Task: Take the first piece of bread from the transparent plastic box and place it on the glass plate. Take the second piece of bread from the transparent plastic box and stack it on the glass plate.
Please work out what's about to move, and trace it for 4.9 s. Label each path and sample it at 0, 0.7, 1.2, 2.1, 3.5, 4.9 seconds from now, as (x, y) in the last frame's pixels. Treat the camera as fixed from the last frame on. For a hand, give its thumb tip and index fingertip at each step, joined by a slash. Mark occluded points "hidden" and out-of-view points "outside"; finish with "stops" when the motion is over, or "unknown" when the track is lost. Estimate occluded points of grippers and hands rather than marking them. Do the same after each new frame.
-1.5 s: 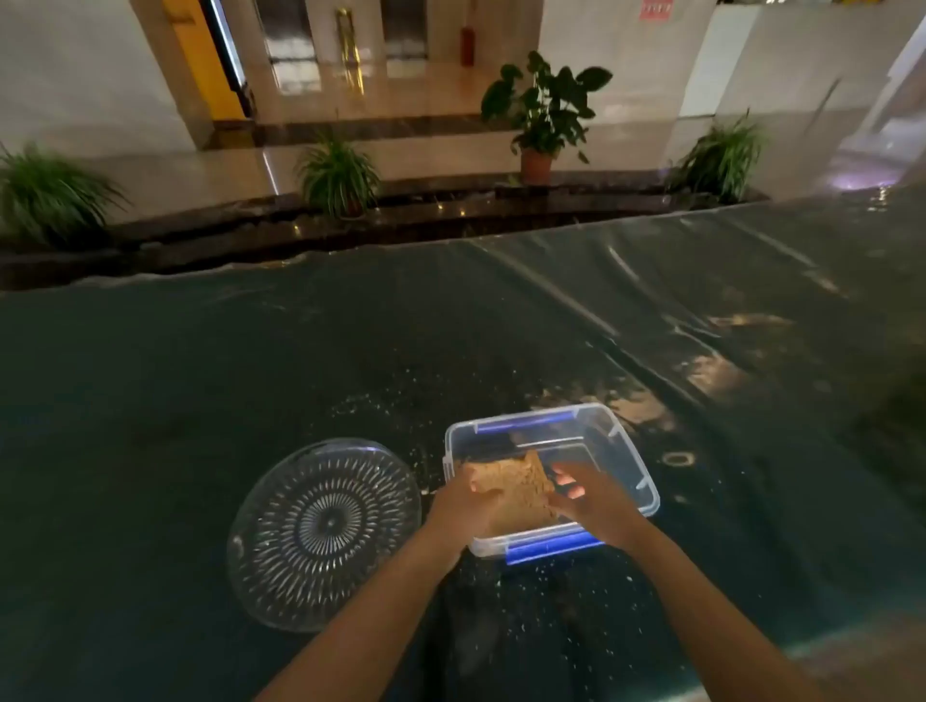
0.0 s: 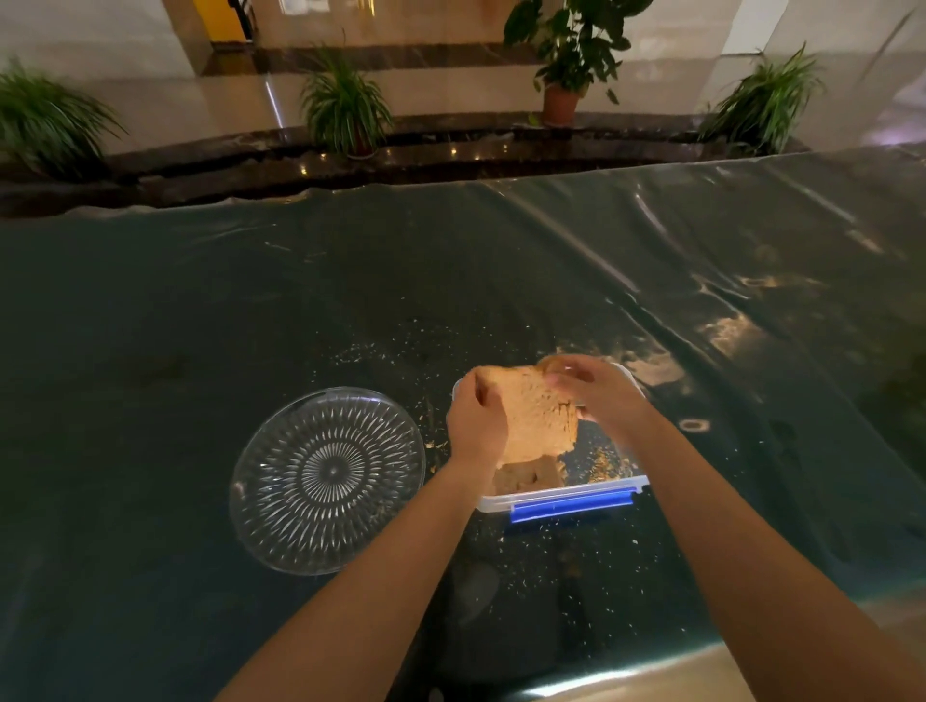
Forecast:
slice of brown bread: (530, 414) (346, 429) (338, 445) (321, 431) stops
slice of brown bread: (527, 475) (527, 475) (527, 475) (527, 475) (553, 438) (313, 454)
left hand: (491, 383)/(487, 373) (291, 410)/(300, 401) (287, 443)/(276, 420) (428, 367)/(416, 350) (515, 419)/(505, 407) (278, 434)/(275, 421)
right hand: (546, 372)/(538, 368) (357, 392)/(358, 392) (350, 410)/(350, 415) (495, 361)/(492, 360) (563, 394)/(557, 410) (340, 420)/(338, 418)

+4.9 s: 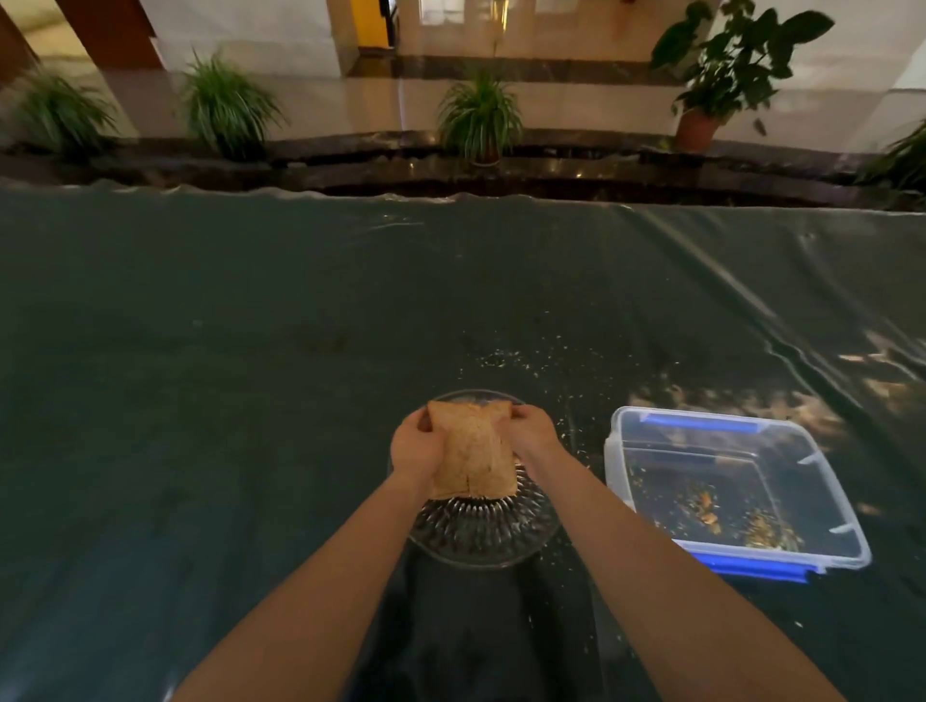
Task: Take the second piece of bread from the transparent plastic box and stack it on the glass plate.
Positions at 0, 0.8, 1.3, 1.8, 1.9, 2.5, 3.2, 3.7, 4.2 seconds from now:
slice of brown bread: (472, 450) (469, 447) (463, 442) (465, 457) (466, 459) (472, 466) (474, 476) (478, 496) (476, 497)
left hand: (442, 424)/(434, 411) (444, 427)/(443, 422) (437, 430)/(436, 414) (441, 455)/(439, 446) (443, 454)/(438, 447) (446, 457)/(445, 442) (445, 470)/(435, 445) (440, 489)/(430, 464) (448, 489)/(434, 467)
right hand: (499, 423)/(492, 419) (490, 424)/(502, 422) (476, 432)/(490, 421) (486, 444)/(497, 440) (486, 445)/(495, 442) (497, 451)/(507, 422) (504, 460)/(513, 430) (507, 479)/(518, 454) (503, 489)/(509, 465)

